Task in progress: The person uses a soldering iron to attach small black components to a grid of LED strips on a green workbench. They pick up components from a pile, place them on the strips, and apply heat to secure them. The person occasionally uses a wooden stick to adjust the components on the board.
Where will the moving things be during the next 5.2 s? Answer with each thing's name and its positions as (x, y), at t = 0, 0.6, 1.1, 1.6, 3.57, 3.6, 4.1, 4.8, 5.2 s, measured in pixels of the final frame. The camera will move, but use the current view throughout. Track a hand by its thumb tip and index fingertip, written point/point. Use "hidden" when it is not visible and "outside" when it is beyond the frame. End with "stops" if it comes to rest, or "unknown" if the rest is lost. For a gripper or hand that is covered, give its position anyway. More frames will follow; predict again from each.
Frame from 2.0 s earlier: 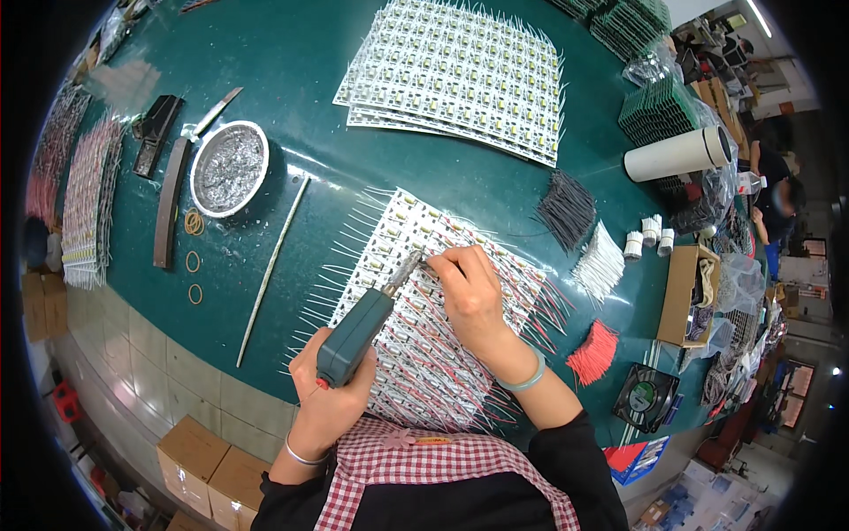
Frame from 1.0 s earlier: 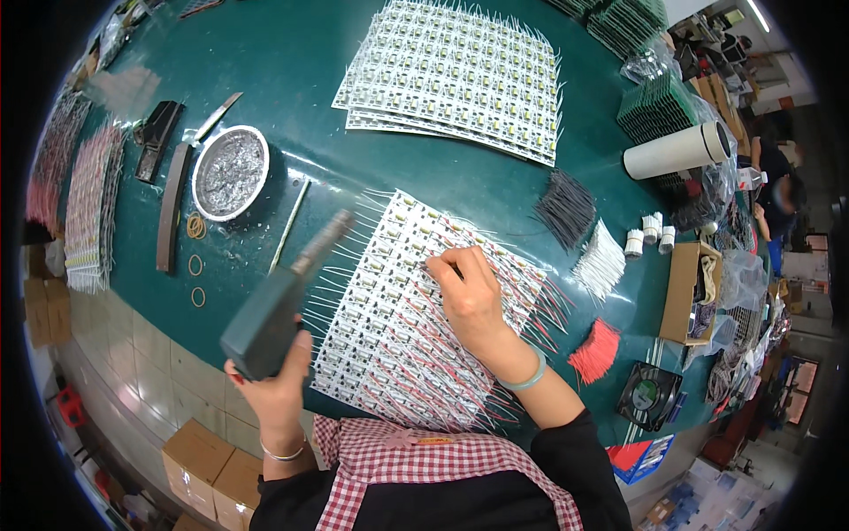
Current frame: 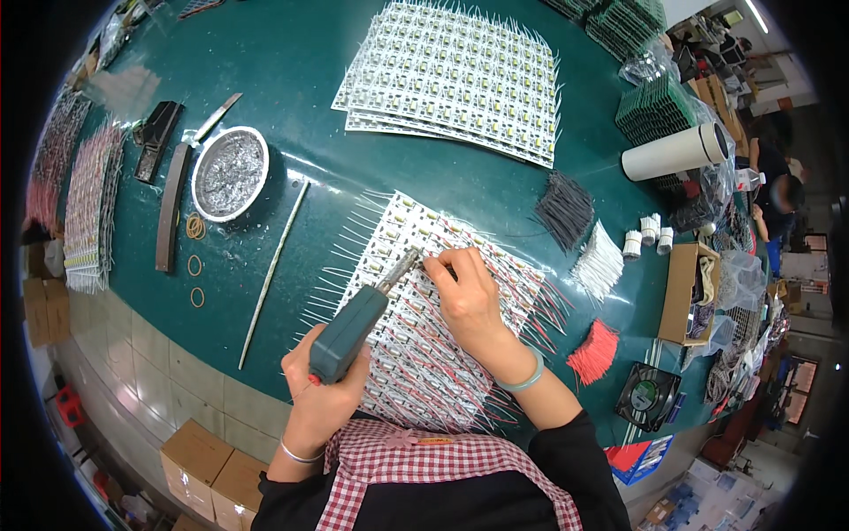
green soldering gun: (353, 327) (218, 297) (320, 335) (348, 345) (351, 347) (351, 346) (339, 349) (242, 321) (318, 355)
left hand: (363, 348)/(350, 338) (256, 317)/(237, 294) (345, 358)/(331, 344) (361, 366)/(353, 355) (362, 366)/(352, 355) (363, 366)/(352, 355) (353, 367)/(338, 360) (279, 337)/(260, 314) (344, 382)/(329, 364)
right hand: (442, 281)/(431, 261) (443, 280)/(433, 261) (436, 290)/(431, 279) (437, 291)/(426, 278) (436, 289)/(427, 278) (436, 289)/(427, 278) (437, 290)/(425, 278) (445, 293)/(435, 281) (429, 301)/(424, 292)

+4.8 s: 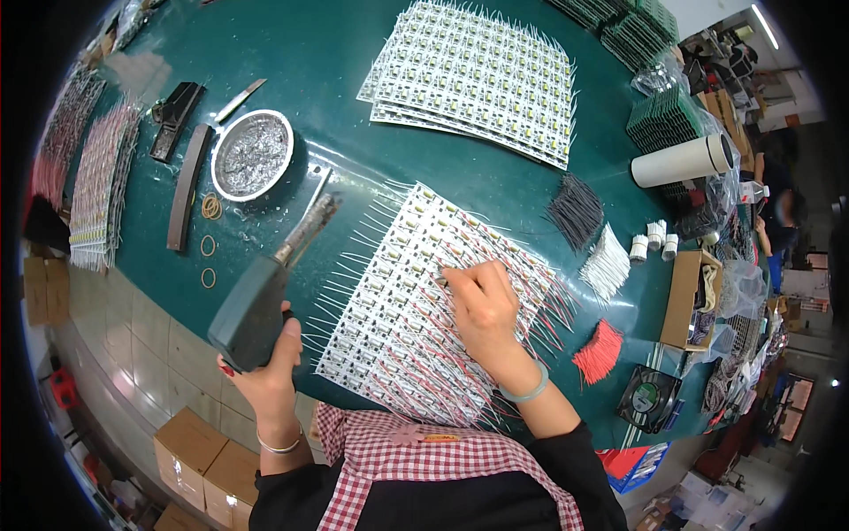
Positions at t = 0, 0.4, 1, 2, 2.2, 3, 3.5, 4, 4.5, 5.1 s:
green soldering gun: (255, 303) (329, 341) (355, 350) (345, 356) (348, 354) (344, 363) (347, 365) (344, 367) (346, 366) (279, 359)
left hand: (292, 320)/(273, 297) (353, 369)/(340, 351) (365, 369)/(358, 358) (359, 373)/(352, 362) (362, 374)/(353, 360) (358, 381)/(348, 366) (358, 383)/(350, 373) (355, 385)/(348, 377) (356, 381)/(348, 375) (294, 372)/(271, 353)
right hand: (457, 285)/(448, 272) (441, 293)/(437, 283) (440, 292)/(434, 282) (441, 294)/(432, 281) (441, 294)/(433, 283) (430, 304)/(426, 298) stops

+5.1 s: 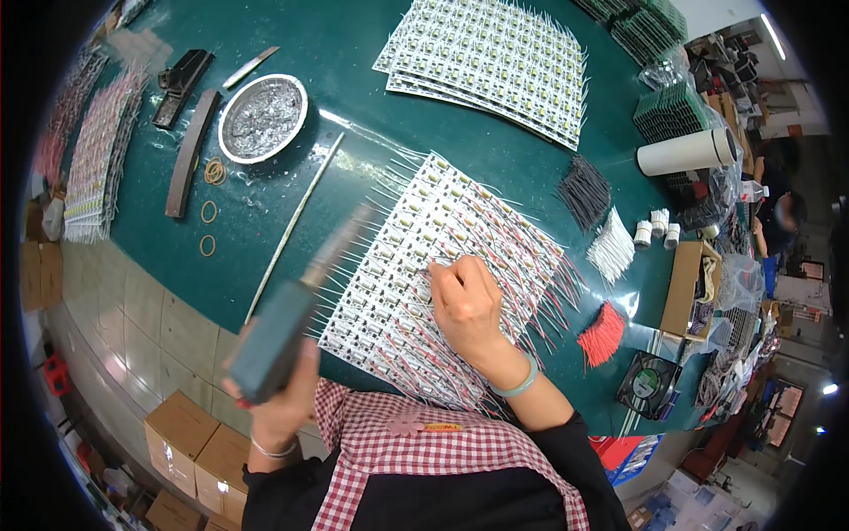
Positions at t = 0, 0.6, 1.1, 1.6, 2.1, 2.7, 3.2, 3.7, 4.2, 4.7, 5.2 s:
green soldering gun: (279, 332) (247, 294) (262, 303) (263, 307) (328, 350) (345, 353) (330, 357) (325, 361) (331, 367) (336, 366) (345, 369)
left hand: (295, 346)/(271, 324) (284, 314)/(265, 288) (297, 323)/(280, 297) (298, 328)/(280, 302) (350, 369)/(339, 355) (355, 369)/(344, 368) (346, 370)/(337, 365) (340, 375)/(330, 365) (344, 385)/(335, 371) (350, 383)/(340, 374) (353, 383)/(344, 380)
right hand: (439, 277)/(434, 268) (445, 288)/(440, 275) (459, 264)/(461, 259) (455, 263)/(460, 259) (432, 296)/(432, 289) (432, 294)/(432, 286) (431, 293)/(433, 287) (429, 302)/(430, 299) (423, 301)/(421, 297) stops

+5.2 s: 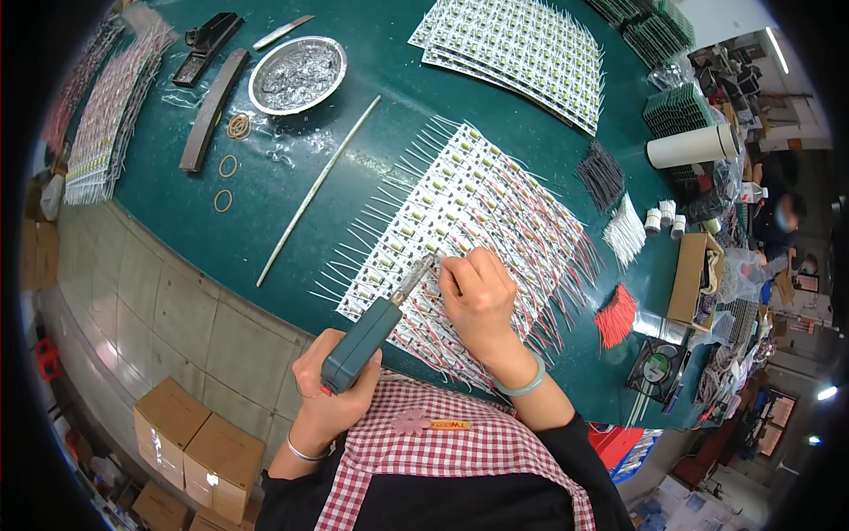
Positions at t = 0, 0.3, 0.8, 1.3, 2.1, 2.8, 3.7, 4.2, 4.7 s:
green soldering gun: (365, 337) (354, 340) (348, 339) (346, 349) (355, 353) stops
left hand: (373, 353)/(364, 349) (368, 353)/(360, 350) (362, 356)/(351, 344) (358, 365)/(350, 350) stops
right hand: (448, 267)/(449, 267) (449, 265)/(451, 270) (482, 288)/(478, 280) (447, 280)/(448, 277) (440, 285)/(439, 278) stops

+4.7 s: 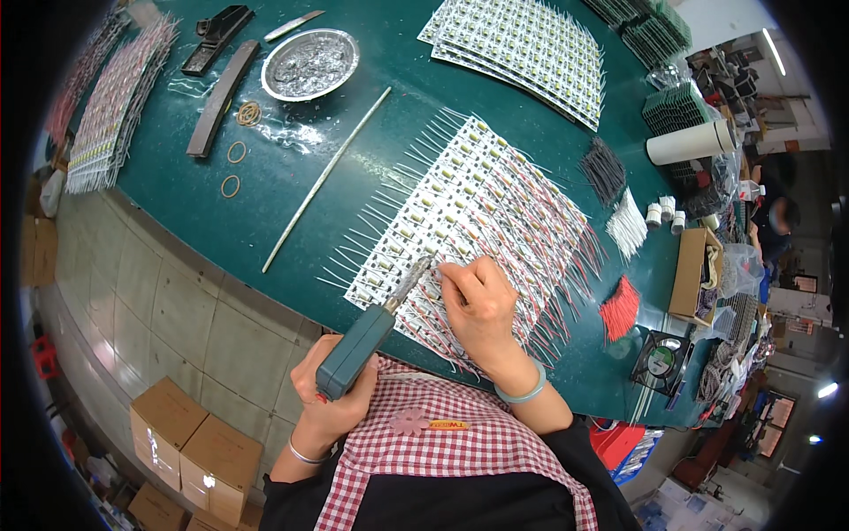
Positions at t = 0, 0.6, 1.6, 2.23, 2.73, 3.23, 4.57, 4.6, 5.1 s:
green soldering gun: (359, 344) (363, 342) (364, 344) (367, 345) (334, 330) (207, 256) (347, 352) (347, 352) (340, 360)
left hand: (370, 359)/(361, 349) (372, 358)/(365, 348) (371, 357)/(363, 346) (373, 358)/(365, 351) (344, 335)/(332, 320) (252, 268)/(232, 248) (364, 368)/(357, 349) (365, 368)/(357, 349) (359, 375)/(351, 357)
right hand: (446, 279)/(445, 269) (446, 279)/(444, 269) (446, 277)/(444, 269) (446, 277)/(444, 268) (445, 276)/(444, 268) (463, 294)/(464, 282) (443, 270)/(451, 268) (443, 270)/(451, 268) (442, 284)/(442, 280)

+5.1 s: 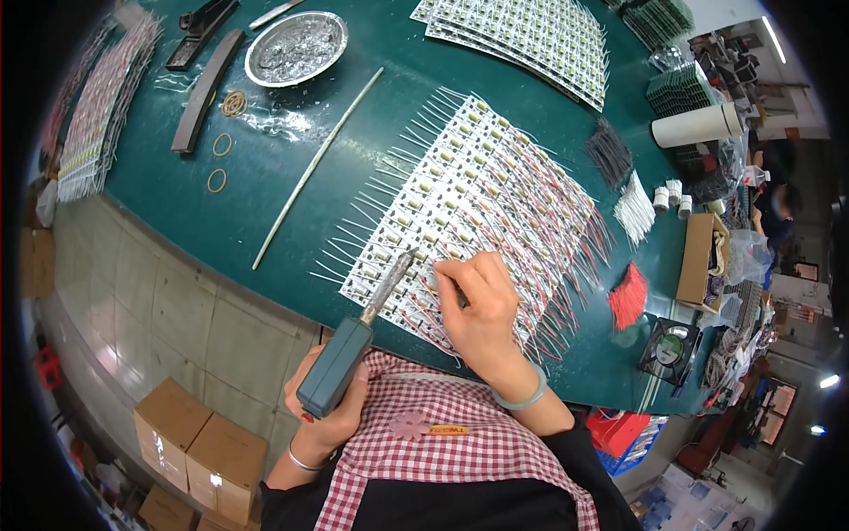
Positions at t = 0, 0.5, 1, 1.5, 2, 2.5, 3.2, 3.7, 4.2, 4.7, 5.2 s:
green soldering gun: (338, 358) (347, 361) (345, 364) (356, 365) (343, 370) (345, 356) (357, 353) (363, 348) (199, 353) (190, 287) (292, 352)
left hand: (359, 374)/(350, 354) (363, 373)/(357, 358) (362, 373)/(355, 359) (363, 376)/(357, 366) (361, 377)/(350, 365) (361, 371)/(352, 353) (370, 365)/(363, 350) (373, 362)/(367, 349) (239, 338)/(207, 311) (234, 300)/(204, 270) (325, 368)/(303, 347)
right hand: (444, 274)/(444, 271) (440, 274)/(440, 273) (437, 279)/(440, 276) (437, 279)/(439, 276) (438, 279)/(440, 275) (454, 268)/(455, 261) (443, 255)/(452, 254) (443, 254)/(452, 256) (447, 253)/(455, 258) (446, 257)/(454, 253) (432, 284)/(437, 285)

